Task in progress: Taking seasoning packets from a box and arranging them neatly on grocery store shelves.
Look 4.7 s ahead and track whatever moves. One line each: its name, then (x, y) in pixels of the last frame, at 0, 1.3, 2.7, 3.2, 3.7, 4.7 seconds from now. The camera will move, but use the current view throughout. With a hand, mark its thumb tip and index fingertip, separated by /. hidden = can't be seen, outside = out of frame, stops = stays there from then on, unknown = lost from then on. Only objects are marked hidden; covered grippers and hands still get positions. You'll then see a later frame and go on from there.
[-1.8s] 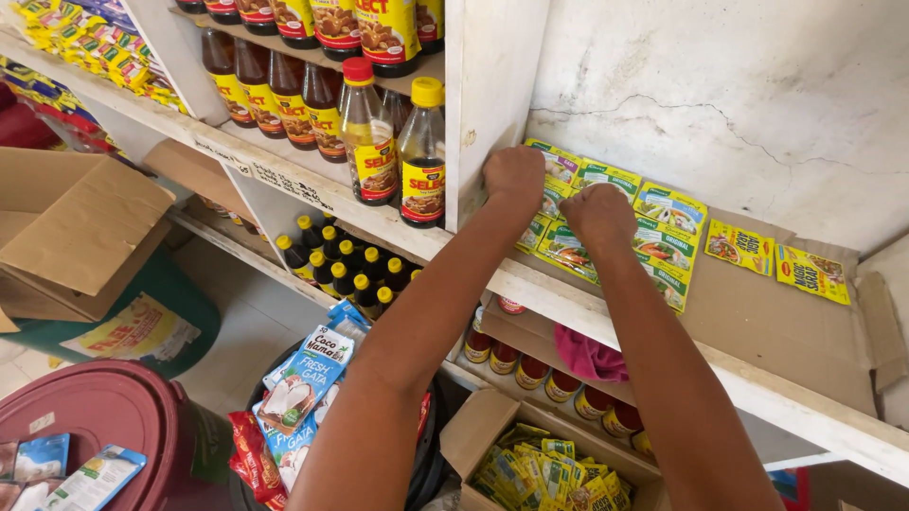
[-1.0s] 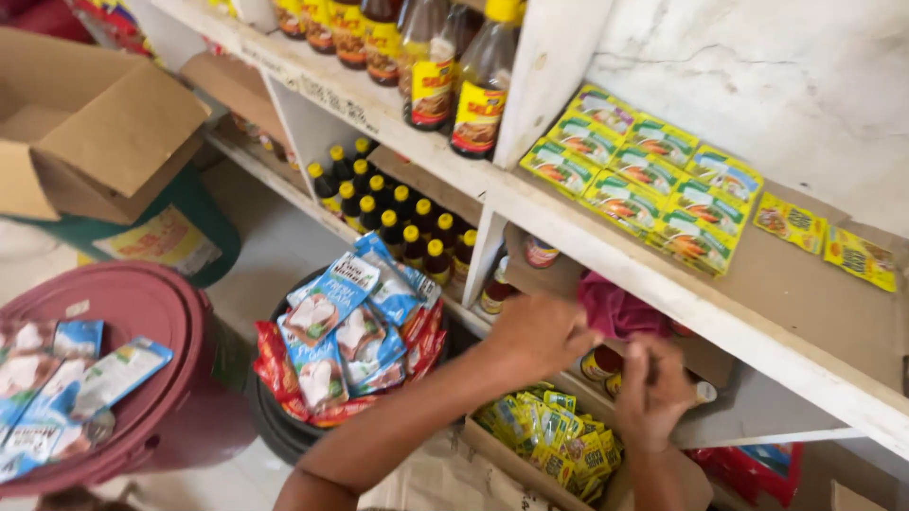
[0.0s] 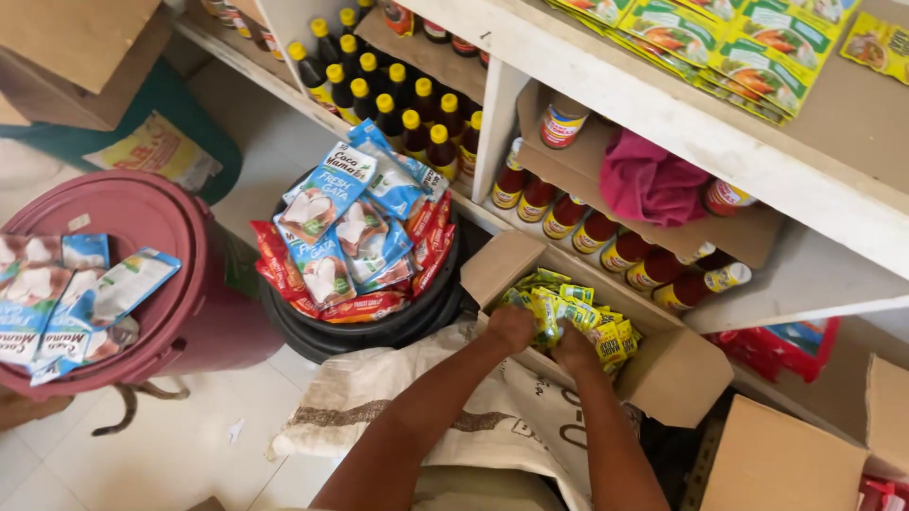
yellow-green Knorr seasoning packet: hidden (561, 298) (585, 289) (586, 288) (590, 276) outside
left hand: (531, 327)/(526, 325) (553, 309)/(553, 286) (565, 280)/(563, 279) (559, 275)/(558, 277) (559, 260)/(555, 263) outside
right hand: (558, 346)/(559, 319) (587, 309)/(588, 305) (595, 303)/(594, 301) (609, 296)/(604, 300) (619, 286)/(614, 291) outside

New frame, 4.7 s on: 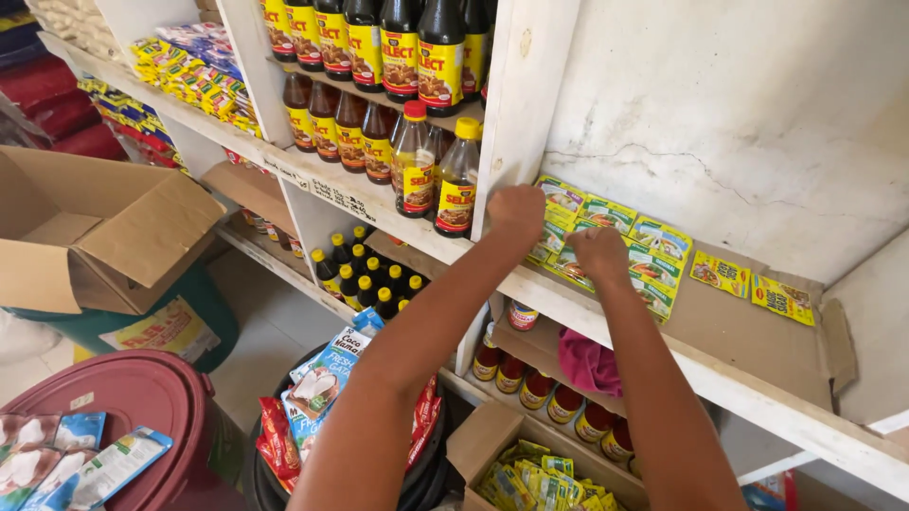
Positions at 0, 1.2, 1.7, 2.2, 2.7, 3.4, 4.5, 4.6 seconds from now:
yellow and light-blue Knorr packet: hidden hidden hidden hidden hidden (532, 481) outside outside
left hand: (533, 225)/(528, 210) (529, 218)/(530, 214) (533, 427)/(523, 429) (508, 507)/(503, 510) (507, 505)/(502, 509) (511, 510)/(504, 507) outside outside
right hand: (568, 234)/(579, 254) (575, 225)/(582, 233) (577, 421)/(574, 424) outside outside (540, 497)/(546, 500) outside outside

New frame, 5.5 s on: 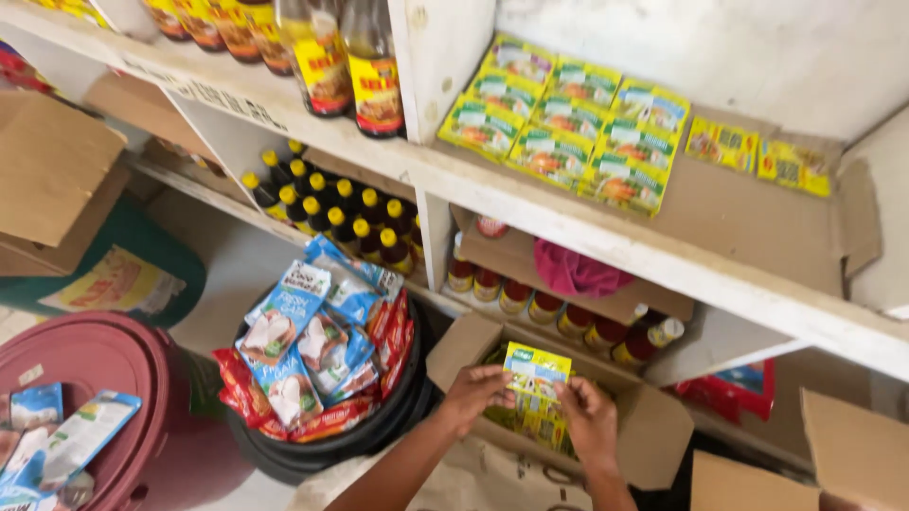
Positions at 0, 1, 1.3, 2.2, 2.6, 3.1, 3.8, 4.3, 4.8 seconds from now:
yellow and light-blue Knorr packet: (537, 373) (591, 65) (586, 57) (584, 70) (578, 63) stops
left hand: (509, 374)/(514, 376) (555, 63)/(529, 60) (549, 53)/(535, 40) (543, 46)/(541, 44) (581, 193)/(557, 204) (514, 384)/(503, 391) (496, 396)/(489, 397) (505, 374)/(498, 387) (524, 383)/(517, 381)
right hand: (559, 385)/(558, 389) (627, 68)/(630, 83) (613, 63)/(626, 78) (623, 41)/(637, 54) (643, 137)/(651, 134) (559, 393)/(564, 390) (532, 402)/(550, 371) (554, 397)/(557, 394) (579, 395)/(577, 381)

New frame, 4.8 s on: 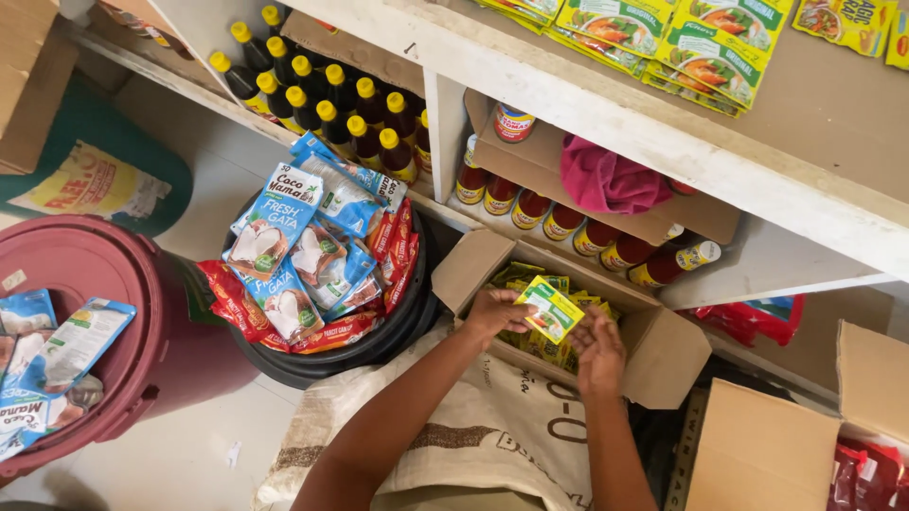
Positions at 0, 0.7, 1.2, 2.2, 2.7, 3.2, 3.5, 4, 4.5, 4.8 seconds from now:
yellow-green Knorr seasoning packet: (548, 309) (551, 312) (541, 305) outside outside outside stops
left hand: (536, 308)/(527, 304) (538, 309)/(532, 309) (522, 293)/(520, 298) outside outside outside outside (632, 127)/(613, 121) (505, 305)/(501, 306) (492, 311)/(484, 313)
right hand: (594, 321)/(592, 306) (555, 321)/(556, 307) (565, 308)/(560, 302) outside outside outside outside (701, 32)/(718, 24) (533, 338)/(536, 330) (525, 324)/(528, 297)

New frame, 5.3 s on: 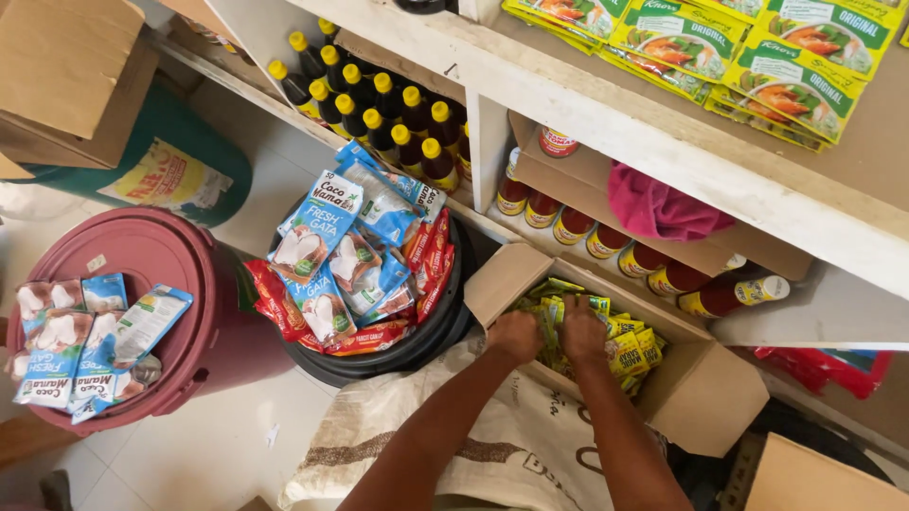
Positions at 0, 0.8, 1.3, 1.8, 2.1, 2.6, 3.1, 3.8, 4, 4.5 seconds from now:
yellow-green Knorr seasoning packet: hidden (589, 342) (608, 344) (599, 372) (625, 346) (617, 338) (780, 154) outside outside (703, 6)
left hand: (539, 335)/(530, 332) (560, 308)/(558, 329) (583, 325)/(582, 313) (601, 347)/(607, 323) (599, 346)/(593, 339) (587, 314)/(586, 316) (635, 106)/(631, 68) outside outside outside
right hand: (559, 325)/(567, 297) (613, 352)/(617, 349) (662, 358)/(659, 340) (604, 351)/(602, 344) (634, 345)/(632, 339) (639, 333)/(632, 334) (811, 149)/(803, 176) outside outside/(783, 2) (732, 15)/(760, 26)

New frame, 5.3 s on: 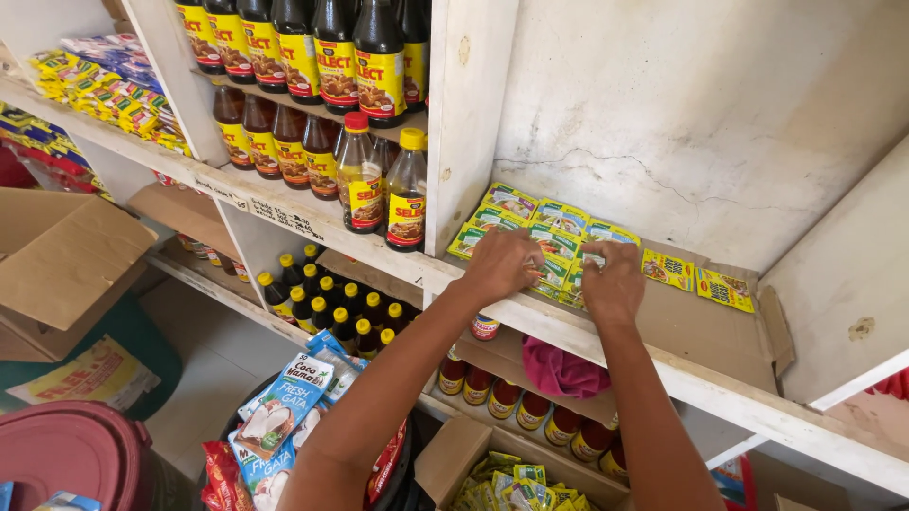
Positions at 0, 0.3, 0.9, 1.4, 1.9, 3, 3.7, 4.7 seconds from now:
left hand: (535, 276)/(534, 264) (534, 286)/(541, 274) (535, 289)/(539, 278) (536, 285)/(536, 277) (544, 284)/(536, 278) (495, 382)/(494, 379) outside outside/(490, 501)
right hand: (590, 260)/(590, 251) (595, 267)/(574, 252) (573, 244)/(581, 259) (573, 242)/(579, 260) (582, 233)/(592, 253) (639, 301)/(646, 287) outside (549, 500)/(555, 491)

